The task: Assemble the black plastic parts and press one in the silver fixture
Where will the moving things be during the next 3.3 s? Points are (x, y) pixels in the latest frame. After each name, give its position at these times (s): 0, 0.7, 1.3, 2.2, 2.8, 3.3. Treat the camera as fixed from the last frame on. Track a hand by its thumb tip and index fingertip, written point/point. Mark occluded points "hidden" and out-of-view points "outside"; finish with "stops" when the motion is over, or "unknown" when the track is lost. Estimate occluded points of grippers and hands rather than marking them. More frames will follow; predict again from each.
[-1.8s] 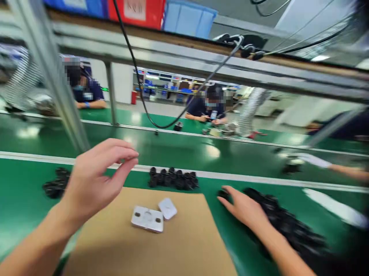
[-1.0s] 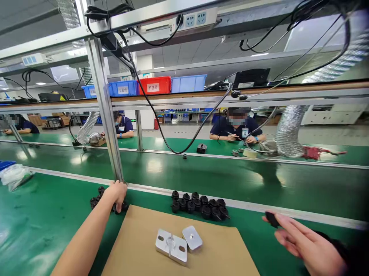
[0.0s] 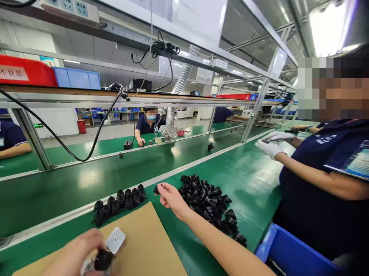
black plastic part with stem: (157, 190) (151, 200) (147, 237) (142, 246) stops
round black plastic cap: (65, 270) (148, 272) (139, 257) (136, 254) stops
right hand: (158, 183)/(158, 190) (150, 199)/(147, 197) (147, 258)/(141, 233) (145, 268)/(137, 239) (147, 245)/(135, 236) (149, 241)/(137, 238)

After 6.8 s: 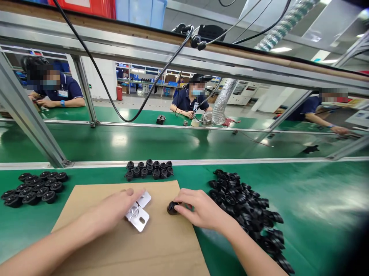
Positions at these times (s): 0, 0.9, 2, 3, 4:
black plastic part with stem: (173, 207) (172, 207) (167, 207) (166, 220) hidden
round black plastic cap: (171, 210) (170, 211) (166, 212) (166, 224) hidden
silver slotted fixture plate: hidden (166, 221) (165, 219) (165, 224) (160, 213)
small square silver block: hidden (162, 196) (162, 195) (172, 197) (168, 207)
right hand: (177, 204)/(174, 205) (176, 203)/(167, 200) (173, 214)/(163, 199) (178, 203)/(170, 188) (174, 218)/(165, 199)

